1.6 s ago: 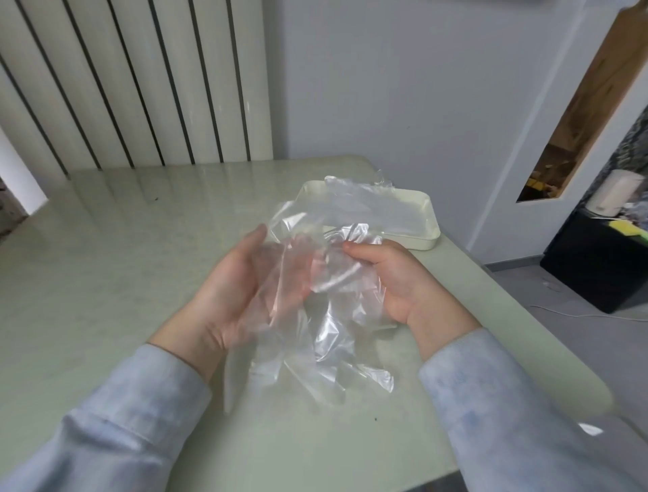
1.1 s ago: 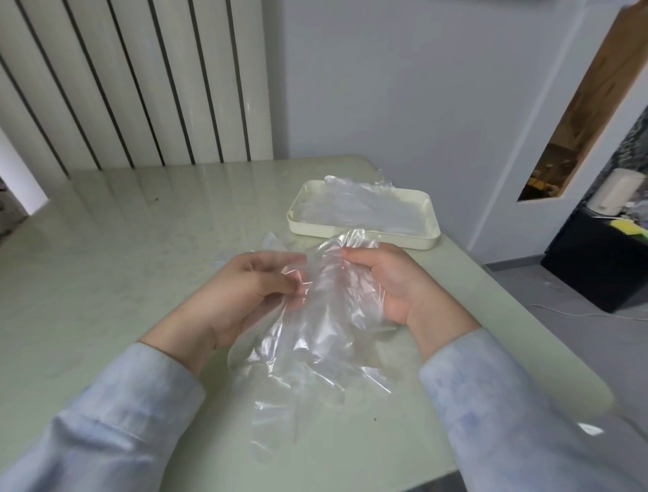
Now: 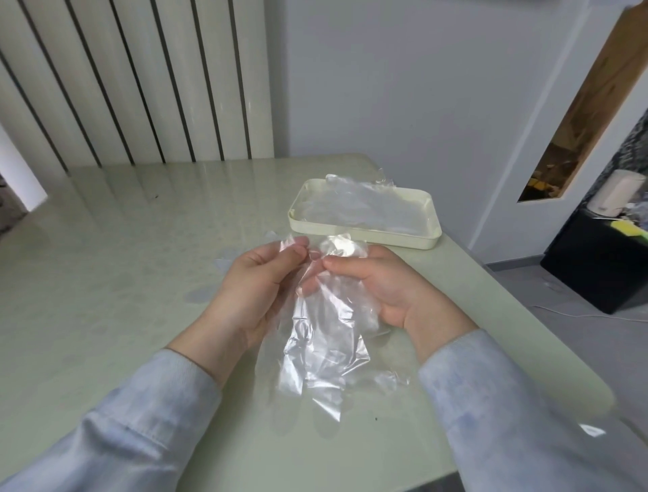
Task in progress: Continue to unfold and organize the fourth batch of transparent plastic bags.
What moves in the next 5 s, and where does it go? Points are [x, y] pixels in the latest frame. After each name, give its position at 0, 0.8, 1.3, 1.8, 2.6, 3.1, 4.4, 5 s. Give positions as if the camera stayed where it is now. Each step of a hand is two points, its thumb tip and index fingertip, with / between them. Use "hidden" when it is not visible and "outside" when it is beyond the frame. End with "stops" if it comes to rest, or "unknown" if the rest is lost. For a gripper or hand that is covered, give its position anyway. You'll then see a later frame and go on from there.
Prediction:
bunch of clear plastic gloves: [326, 323] [335, 310] [340, 308] [345, 309] [342, 318] [330, 314] [331, 305] [338, 303]
clear plastic glove: hidden hidden [288, 268] [284, 278] [296, 290] hidden hidden hidden
left hand: [303, 249]/[311, 246] [267, 287]/[284, 296] [263, 243]/[266, 253] [264, 238]/[272, 244] [254, 225]/[320, 260] [310, 252]/[318, 265] [269, 257]/[265, 280] [240, 214]/[252, 223]
right hand: [324, 265]/[314, 266] [346, 247]/[337, 250] [351, 253]/[344, 257] [351, 255]/[347, 257] [343, 251]/[333, 254] [341, 253]/[328, 255] [358, 238]/[341, 231] [346, 246]/[335, 239]

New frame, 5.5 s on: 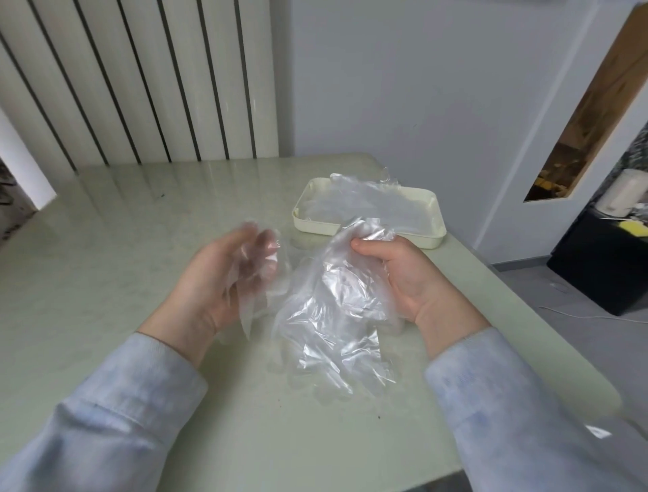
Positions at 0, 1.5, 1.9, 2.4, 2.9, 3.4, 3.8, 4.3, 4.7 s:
bunch of clear plastic gloves: [339, 302] [345, 311] [338, 300] [341, 297] [351, 299] [356, 298] [357, 297] [353, 302] [351, 303]
clear plastic glove: [258, 276] [299, 295] hidden hidden hidden hidden hidden hidden hidden
clear plastic glove: hidden hidden hidden hidden [259, 259] [260, 279] [263, 270] [221, 252] [287, 283]
left hand: [255, 222]/[267, 227] [303, 256]/[330, 262] [269, 265]/[290, 246] [278, 266]/[283, 268] [249, 230]/[257, 230] [209, 214]/[261, 228] [249, 223]/[271, 229] [214, 205]/[195, 229] [303, 249]/[306, 269]
right hand: [349, 247]/[340, 243] [341, 247]/[341, 248] [355, 231]/[350, 231] [365, 227]/[356, 226] [370, 227]/[361, 229] [363, 233]/[354, 240] [362, 237]/[354, 241] stops

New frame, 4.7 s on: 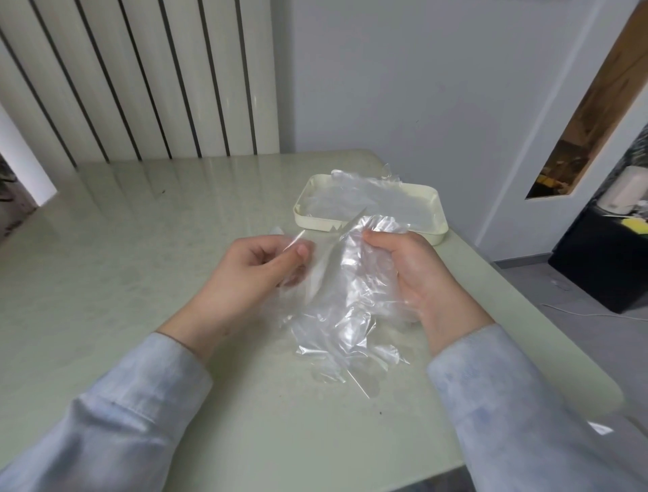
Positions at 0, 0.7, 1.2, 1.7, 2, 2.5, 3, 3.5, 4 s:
bunch of clear plastic gloves: [352, 299] [349, 304] [336, 302] [335, 302] [342, 296] [354, 296] [347, 306] [345, 308] [339, 309]
clear plastic glove: [289, 279] [300, 323] hidden hidden hidden hidden hidden hidden hidden
clear plastic glove: hidden hidden hidden hidden hidden [283, 266] [262, 257] [265, 257] [299, 314]
left hand: [305, 245]/[307, 265] [329, 250]/[330, 256] [304, 235]/[302, 248] [305, 228]/[314, 238] [263, 274]/[298, 256] [284, 287]/[268, 291] [249, 227]/[266, 225] [273, 211]/[287, 219] [324, 291]/[338, 293]
right hand: [359, 236]/[354, 239] [348, 238]/[342, 235] [358, 203]/[339, 210] [330, 246]/[327, 245] [354, 234]/[343, 237] [377, 237]/[372, 241] [368, 255]/[367, 252] [346, 254]/[344, 250] [343, 252]/[338, 249]

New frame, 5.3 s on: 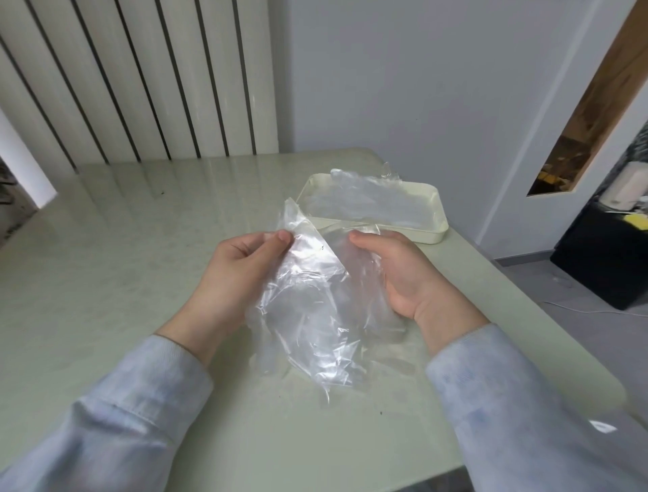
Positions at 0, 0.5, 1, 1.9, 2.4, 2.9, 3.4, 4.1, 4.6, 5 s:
left hand: [287, 229]/[284, 263] [284, 232]/[302, 259] [303, 225]/[305, 260] [301, 236]/[304, 262] [262, 216]/[258, 211] [303, 240]/[306, 247] [265, 212]/[263, 210] [304, 239]/[325, 244] [284, 248]/[295, 246] [275, 272]/[291, 262]
right hand: [345, 236]/[342, 240] [338, 240]/[337, 242] [329, 253]/[324, 248] [331, 254]/[331, 253] [338, 246]/[342, 243] [327, 253]/[324, 251] [333, 242]/[333, 245] [332, 221]/[322, 231] [338, 236]/[350, 243] [344, 231]/[346, 235]

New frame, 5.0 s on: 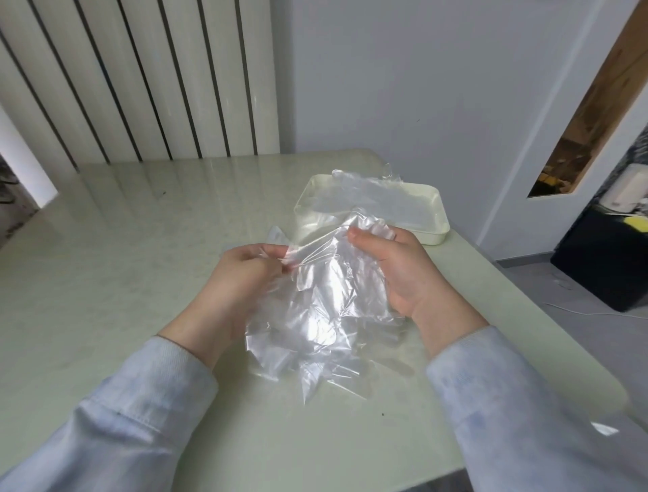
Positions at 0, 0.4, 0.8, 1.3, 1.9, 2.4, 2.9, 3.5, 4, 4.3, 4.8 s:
bunch of clear plastic gloves: [326, 302] [325, 306] [322, 310] [330, 302] [325, 306] [328, 312] [331, 306] [329, 301] [344, 258] [340, 251] [326, 239]
left hand: [277, 273]/[294, 263] [313, 251]/[321, 258] [316, 252]/[326, 256] [257, 222]/[262, 217] [310, 250]/[320, 223] [322, 229]/[338, 228] [318, 220]/[325, 220] [308, 250]/[307, 234] [300, 217]/[331, 192] [330, 226]/[324, 207] [303, 207]/[298, 206]
right hand: [346, 232]/[348, 236] [334, 236]/[333, 242] [330, 248]/[327, 246] [346, 234]/[346, 234] [343, 241]/[342, 235] [347, 263]/[331, 246] [349, 204]/[326, 220] [338, 237]/[350, 236] [359, 183]/[359, 173] [356, 176]/[357, 178] [329, 201]/[325, 196]

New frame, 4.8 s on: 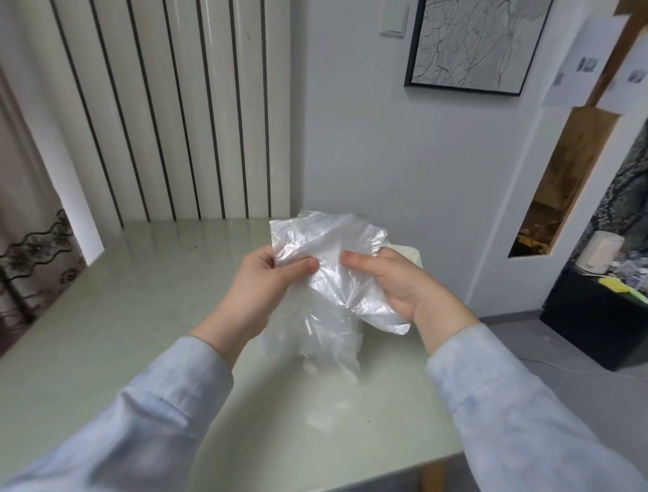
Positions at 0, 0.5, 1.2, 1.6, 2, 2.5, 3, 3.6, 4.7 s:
bunch of clear plastic gloves: [329, 286] [331, 297] [337, 320] [334, 360] [335, 353] [343, 355] [349, 369] [343, 364] [338, 359]
clear plastic glove: hidden hidden hidden hidden hidden [292, 316] [316, 303] [325, 349] hidden
left hand: [315, 265]/[312, 264] [303, 251]/[309, 251] [318, 252]/[323, 245] [302, 328]/[298, 312] [276, 325]/[298, 311] [288, 315]/[285, 326] [302, 264]/[320, 272] [328, 311]/[342, 314] [330, 311]/[332, 311]
right hand: [332, 262]/[329, 257] [336, 261]/[334, 252] [342, 271]/[332, 262] [344, 324]/[354, 318] [350, 316]/[352, 309] [359, 312]/[358, 303] [351, 314]/[348, 307] stops

